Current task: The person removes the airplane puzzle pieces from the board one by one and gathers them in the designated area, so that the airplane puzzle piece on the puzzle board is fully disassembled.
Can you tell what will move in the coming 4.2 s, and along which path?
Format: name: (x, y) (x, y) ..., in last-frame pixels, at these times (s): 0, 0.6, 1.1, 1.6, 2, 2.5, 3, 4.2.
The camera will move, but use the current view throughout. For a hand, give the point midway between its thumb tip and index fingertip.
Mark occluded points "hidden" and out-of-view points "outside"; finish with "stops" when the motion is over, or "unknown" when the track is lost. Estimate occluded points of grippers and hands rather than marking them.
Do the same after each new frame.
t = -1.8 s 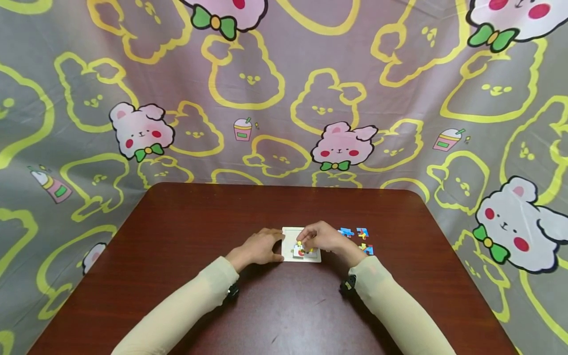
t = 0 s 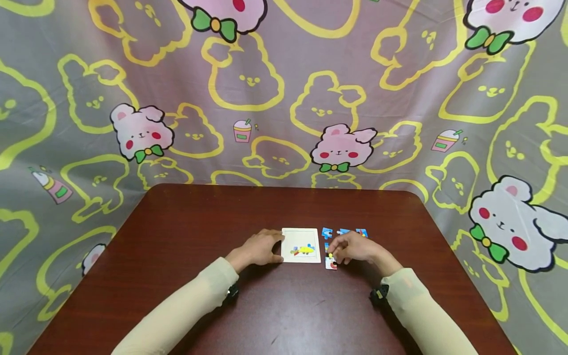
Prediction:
right hand: (334, 256) (333, 256) (326, 249) (311, 245) (304, 245) (302, 248) stops

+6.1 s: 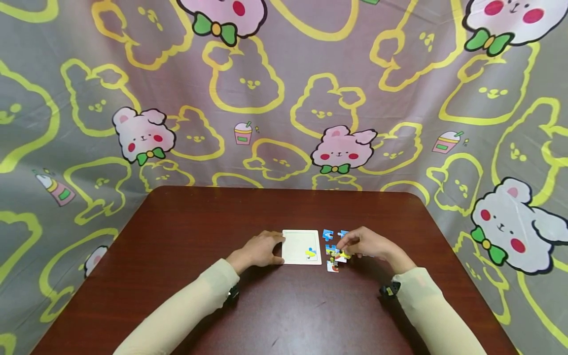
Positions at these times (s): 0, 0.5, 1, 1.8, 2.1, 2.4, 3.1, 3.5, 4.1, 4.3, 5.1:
yellow and orange edge puzzle piece: (342, 257) (348, 263) stops
right hand: (341, 252) (349, 259) (350, 259) (342, 250) (332, 249) (323, 247) (315, 250) stops

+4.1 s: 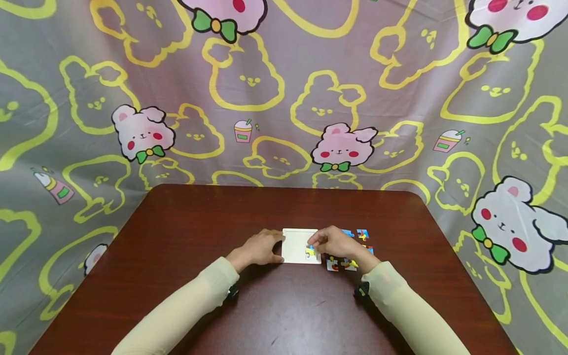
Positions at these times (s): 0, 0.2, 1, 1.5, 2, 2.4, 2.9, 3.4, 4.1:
yellow, blue and white corner puzzle piece: (311, 252) (310, 252) (312, 251) (322, 250) (335, 252) (346, 255) (355, 257) (364, 260) (369, 261)
right hand: (312, 250) (312, 249) (315, 248) (324, 245) (337, 248) (346, 249) (357, 252) (365, 253) (370, 254)

